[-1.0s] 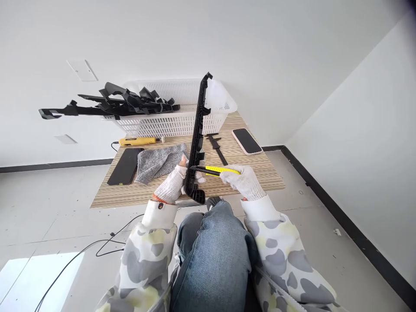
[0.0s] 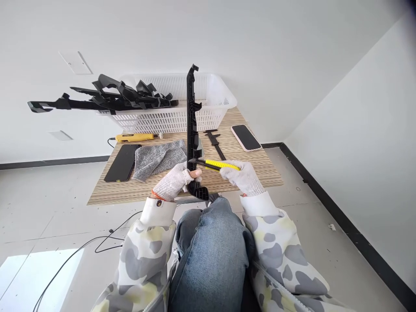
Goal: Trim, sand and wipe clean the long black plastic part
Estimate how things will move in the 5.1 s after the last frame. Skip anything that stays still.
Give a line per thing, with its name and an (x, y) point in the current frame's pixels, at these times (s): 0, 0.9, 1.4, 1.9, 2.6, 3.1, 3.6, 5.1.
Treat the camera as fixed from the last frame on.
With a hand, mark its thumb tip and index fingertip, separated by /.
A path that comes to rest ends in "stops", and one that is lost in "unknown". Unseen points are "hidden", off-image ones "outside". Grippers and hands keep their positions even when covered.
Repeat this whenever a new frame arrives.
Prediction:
long black plastic part: (192, 133) (195, 131) (193, 138) (190, 146) (192, 148) stops
yellow and black utility knife: (218, 165) (217, 160) (222, 156) (222, 158) (215, 166) (223, 159) (220, 163) (216, 162)
left hand: (206, 172)/(197, 175) (200, 162)/(198, 174) (201, 166)/(202, 166) (199, 162)/(201, 163) (191, 152)/(201, 157) (204, 178)/(205, 161) (202, 178)/(203, 162) (201, 165)/(197, 172)
right hand: (216, 169)/(216, 165) (217, 167)/(215, 162) (224, 161)/(221, 162) (224, 163)/(220, 162) (220, 169)/(217, 170) (226, 164)/(223, 164) (224, 164)/(222, 164) (212, 165)/(214, 163)

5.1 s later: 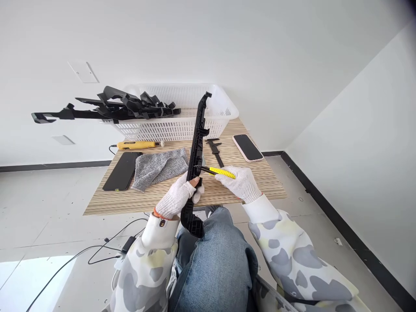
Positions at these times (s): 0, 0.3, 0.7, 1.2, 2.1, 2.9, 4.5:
left hand: (202, 176)/(198, 183) (202, 177)/(198, 183) (201, 177)/(197, 185) (201, 180)/(200, 179) (200, 180)/(204, 174) (199, 180)/(200, 179) (201, 180)/(200, 181)
right hand: (214, 176)/(216, 172) (214, 176)/(216, 173) (214, 173)/(214, 177) (215, 175)/(216, 179) (217, 174)/(218, 172) (216, 175)/(218, 173) (219, 168)/(219, 177)

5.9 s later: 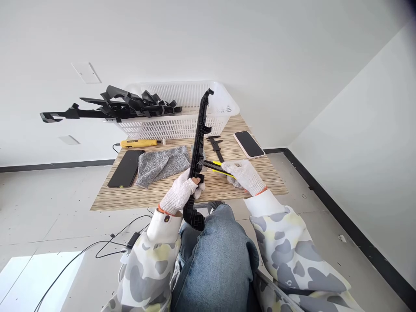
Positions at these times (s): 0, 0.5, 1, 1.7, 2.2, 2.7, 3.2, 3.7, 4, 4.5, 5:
long black plastic part: (197, 156) (192, 148) (164, 147) (174, 155) (183, 155) (184, 159) (191, 159) stops
yellow and black utility knife: (220, 168) (230, 160) (199, 171) (214, 167) (229, 155) (219, 164) (217, 165) (217, 165) (212, 173) (211, 172) (214, 170)
left hand: (201, 178)/(200, 177) (198, 178)/(201, 166) (173, 168)/(178, 165) (173, 164)/(185, 167) (187, 158)/(195, 159) (194, 163)/(193, 158) (187, 156)/(197, 168) (194, 168)/(197, 161) (196, 175)/(195, 163) (196, 176)/(194, 161) (197, 174)/(194, 159)
right hand: (217, 165)/(224, 175) (231, 159)/(228, 165) (202, 175)/(199, 163) (212, 171)/(213, 162) (222, 161)/(222, 168) (222, 160)/(226, 172) (221, 162)/(223, 171) (221, 161)/(224, 172) (216, 170)/(218, 176) (211, 175)/(214, 176) (213, 175)/(212, 172)

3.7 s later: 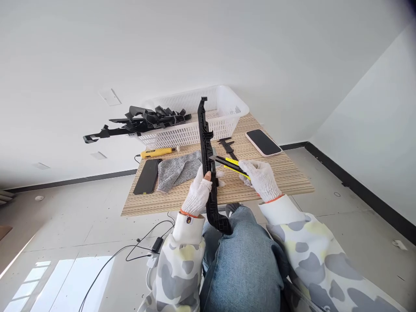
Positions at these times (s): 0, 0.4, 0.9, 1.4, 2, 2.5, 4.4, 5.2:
yellow and black utility knife: (233, 166) (229, 173) (227, 173) (230, 171) (230, 170) hidden (229, 178) (227, 177)
left hand: (210, 170)/(212, 163) (213, 177)/(210, 166) (212, 178)/(209, 163) (214, 176)/(209, 161) (214, 174)/(211, 162) (214, 175)/(206, 160) (211, 181)/(212, 172) (208, 183)/(209, 173)
right hand: (236, 161)/(240, 172) (232, 171)/(235, 177) (228, 176)/(231, 177) (230, 175)/(228, 173) (228, 174)/(231, 171) unknown

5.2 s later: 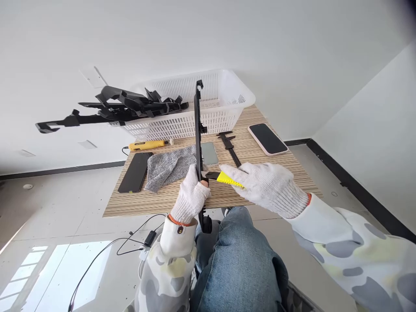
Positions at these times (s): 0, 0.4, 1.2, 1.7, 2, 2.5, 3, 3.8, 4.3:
long black plastic part: (199, 154) (199, 153) (199, 152) (201, 151) (200, 150) (199, 149) (200, 151) (195, 167) (193, 158)
yellow and black utility knife: (224, 179) (227, 179) (226, 178) (227, 177) (227, 178) (226, 178) (226, 177) (283, 153) (244, 157)
left hand: (203, 184)/(204, 172) (204, 183)/(205, 171) (204, 184)/(205, 171) (205, 184)/(206, 171) (206, 184)/(207, 171) (205, 183)/(208, 172) (204, 184)/(205, 171) (201, 182)/(205, 175) (203, 169)/(203, 167)
right hand: (234, 179)/(220, 166) (233, 179)/(221, 166) (235, 178)/(220, 165) (237, 177)/(221, 162) (236, 178)/(221, 164) (234, 178)/(221, 163) (235, 176)/(220, 163) (270, 153)/(252, 157) (233, 166)/(239, 173)

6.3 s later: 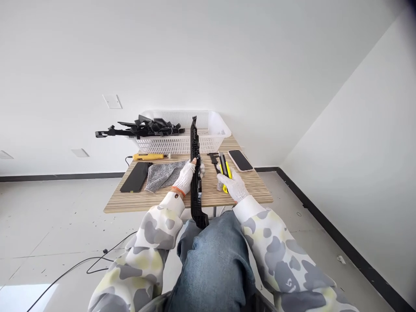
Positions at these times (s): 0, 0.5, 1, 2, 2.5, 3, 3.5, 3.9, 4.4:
yellow and black utility knife: (225, 171) (225, 157) (222, 156) (216, 167) (214, 171) (219, 167) (218, 163) (218, 159) (213, 163)
left hand: (199, 156)/(202, 160) (203, 157)/(203, 155) (203, 148)/(205, 153) (189, 146)/(208, 158) (215, 177)/(208, 175) (215, 181)/(211, 176) (214, 177)/(209, 172) (210, 177)/(206, 174) (209, 177)/(204, 173)
right hand: (217, 176)/(218, 170) (226, 160)/(226, 163) (224, 157)/(225, 162) (224, 159)/(228, 171) (222, 158)/(226, 170) (224, 158)/(225, 169) unknown

